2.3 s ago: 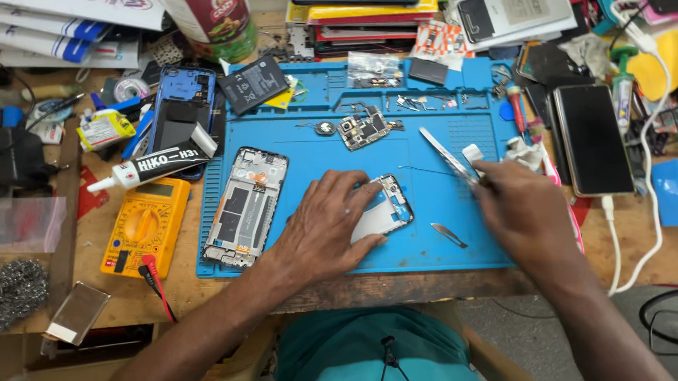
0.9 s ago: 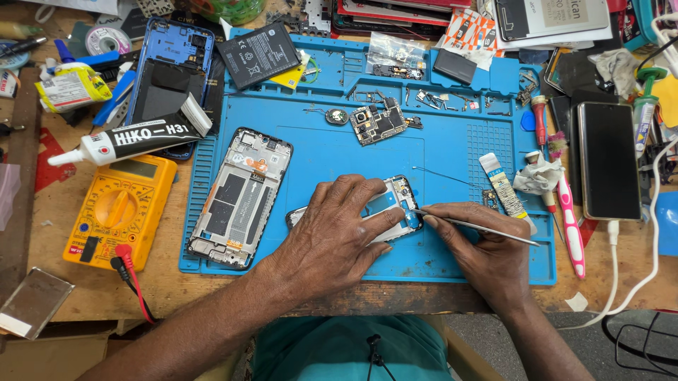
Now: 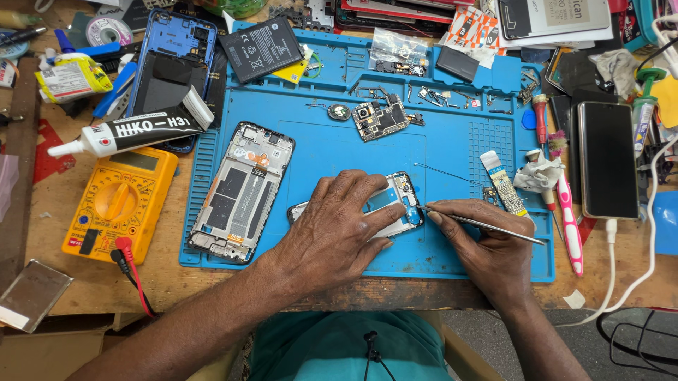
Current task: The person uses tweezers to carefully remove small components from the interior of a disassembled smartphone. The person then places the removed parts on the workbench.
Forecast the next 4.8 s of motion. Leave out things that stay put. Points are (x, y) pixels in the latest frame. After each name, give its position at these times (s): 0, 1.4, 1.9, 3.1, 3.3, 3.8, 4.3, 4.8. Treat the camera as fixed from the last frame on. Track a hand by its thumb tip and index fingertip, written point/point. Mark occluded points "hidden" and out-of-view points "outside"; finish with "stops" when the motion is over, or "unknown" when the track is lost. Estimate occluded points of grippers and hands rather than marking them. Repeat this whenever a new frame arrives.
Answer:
metal tweezers: (483, 225) (485, 231) (486, 231) (484, 241) (485, 242) (478, 237) (468, 239) (466, 237)
right hand: (436, 218)/(435, 207) (438, 224)/(437, 210) (439, 225)/(437, 212) (437, 234)/(436, 221) (437, 235)/(435, 223) (432, 240)/(427, 229) (425, 243)/(421, 232) (424, 242)/(419, 229)

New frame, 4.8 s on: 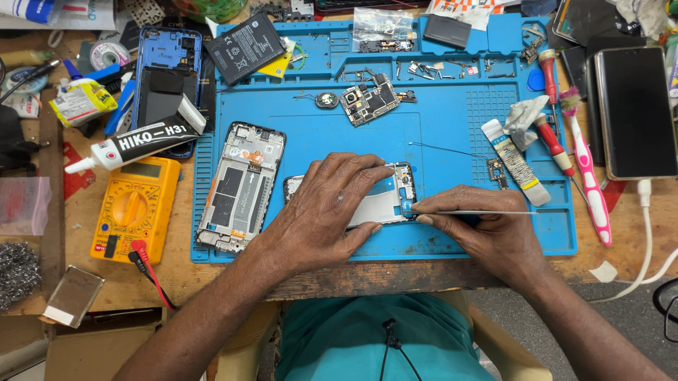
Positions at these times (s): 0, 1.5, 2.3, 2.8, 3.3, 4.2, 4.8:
metal tweezers: (472, 213) (472, 214) (475, 216) (474, 215) (480, 203) (475, 192) (469, 184)
right hand: (428, 222)/(421, 209) (427, 224)/(421, 211) (428, 227)/(424, 214) (427, 225)/(422, 214) (438, 223)/(430, 212) (429, 213)/(427, 205) (425, 207)/(425, 199)

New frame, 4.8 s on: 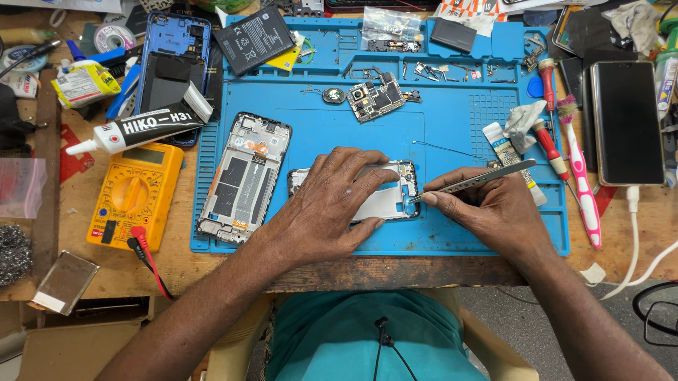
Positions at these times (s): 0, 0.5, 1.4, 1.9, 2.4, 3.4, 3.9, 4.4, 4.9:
metal tweezers: (474, 181) (476, 191) (473, 200) (473, 201) (475, 200) (477, 198) (480, 197) (483, 193) (493, 191)
left hand: (373, 225)/(393, 174) (373, 224)/(393, 177) (373, 225)/(394, 179) (373, 225)/(393, 180) (374, 227)/(392, 180) (374, 226)/(393, 181) (373, 226)/(393, 182) (374, 225)/(397, 192) (375, 226)/(397, 191)
right hand: (429, 202)/(429, 195) (431, 213)/(427, 202) (431, 217)/(420, 202) (432, 219)/(424, 204) (435, 220)/(427, 208) (438, 219)/(431, 207) (441, 216)/(435, 205) stops

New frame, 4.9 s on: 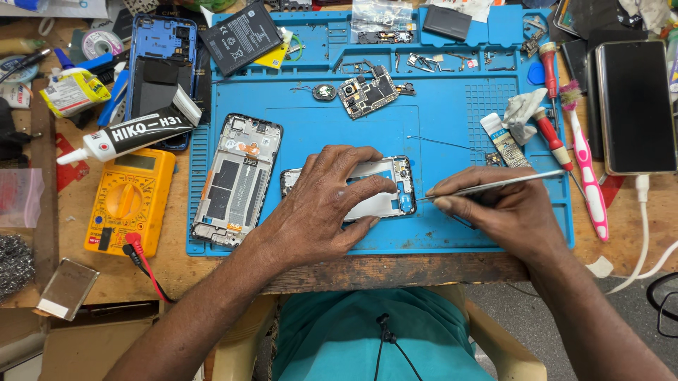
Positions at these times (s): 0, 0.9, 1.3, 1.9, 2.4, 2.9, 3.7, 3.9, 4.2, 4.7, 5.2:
metal tweezers: (493, 185) (455, 248) (455, 248) (476, 176) (467, 168) (472, 164) (474, 165) (481, 162) (503, 195) (482, 217) (482, 217)
left hand: (371, 224)/(393, 188) (370, 223)/(386, 184) (370, 224)/(386, 183) (370, 224)/(387, 185) (370, 225)/(386, 186) (372, 227)/(396, 202) (398, 209)/(421, 203) (403, 207)/(415, 208) (408, 198)/(408, 200) stops
right hand: (441, 208)/(438, 195) (417, 231)/(418, 214) (416, 230)/(419, 212) (433, 203)/(433, 192) (431, 199)/(433, 195) (435, 192)/(438, 188) (433, 197)/(436, 192) (437, 195)/(439, 189) (449, 205)/(457, 193) (431, 214)/(435, 205) (432, 216)/(435, 206)

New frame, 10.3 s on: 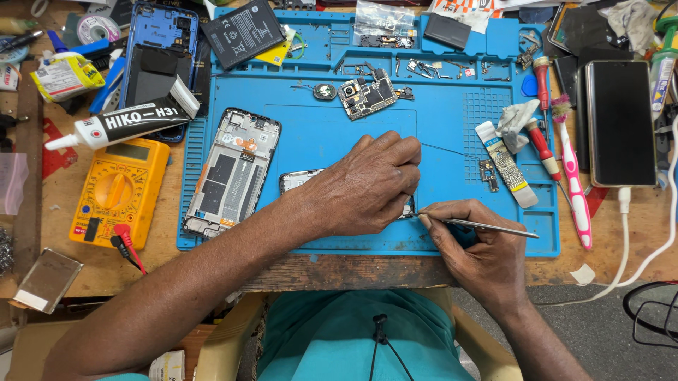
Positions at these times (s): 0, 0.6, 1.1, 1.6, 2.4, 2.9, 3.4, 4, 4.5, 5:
metal tweezers: (477, 225) (477, 224) (477, 224) (489, 215) (477, 211) (478, 209) (476, 209) (472, 206) stops
left hand: (402, 199)/(397, 199) (401, 190)/(399, 188) (401, 184)/(396, 182) (399, 183)/(396, 183) (395, 183)/(395, 184) (392, 188)/(391, 184) (394, 184)/(391, 178) (389, 184)/(389, 181) (381, 191)/(377, 191) (380, 189)/(377, 191)
right hand: (429, 224)/(431, 214) (429, 223)/(431, 213) (431, 223)/(433, 213) (438, 215)/(442, 208) (429, 209)/(432, 199) (431, 208)/(433, 200) (431, 207)/(432, 200) (425, 205)/(427, 196) stops

